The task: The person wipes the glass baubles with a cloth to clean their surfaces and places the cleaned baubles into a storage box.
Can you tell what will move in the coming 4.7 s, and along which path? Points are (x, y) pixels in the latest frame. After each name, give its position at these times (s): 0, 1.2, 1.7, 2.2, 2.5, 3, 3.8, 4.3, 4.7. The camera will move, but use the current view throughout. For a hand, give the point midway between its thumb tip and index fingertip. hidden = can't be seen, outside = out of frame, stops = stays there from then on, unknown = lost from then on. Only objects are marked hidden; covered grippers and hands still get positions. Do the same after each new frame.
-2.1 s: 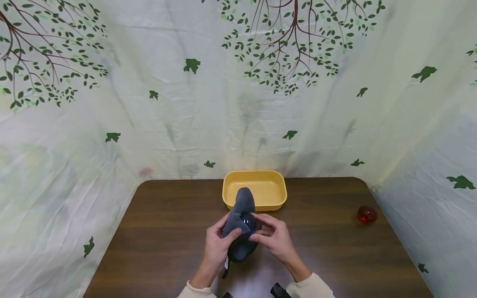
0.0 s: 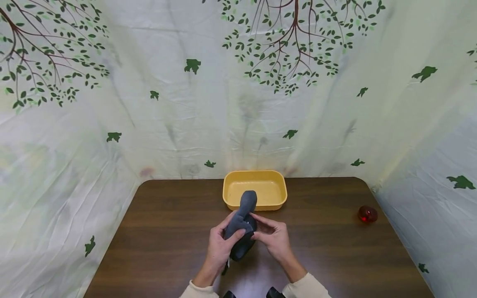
dark gray cleaning cloth: (241, 225) (241, 226) (241, 225) (240, 223) (238, 223) (235, 224) (231, 224) stops
blue glass bauble: (250, 223) (250, 224) (251, 225) (251, 222) (250, 221) (254, 218) (267, 194) stops
left hand: (236, 219) (235, 220) (236, 221) (235, 219) (233, 218) (228, 219) (220, 220) stops
right hand: (244, 223) (244, 224) (245, 219) (243, 223) (243, 223) (248, 217) (258, 192) (256, 193) (255, 195)

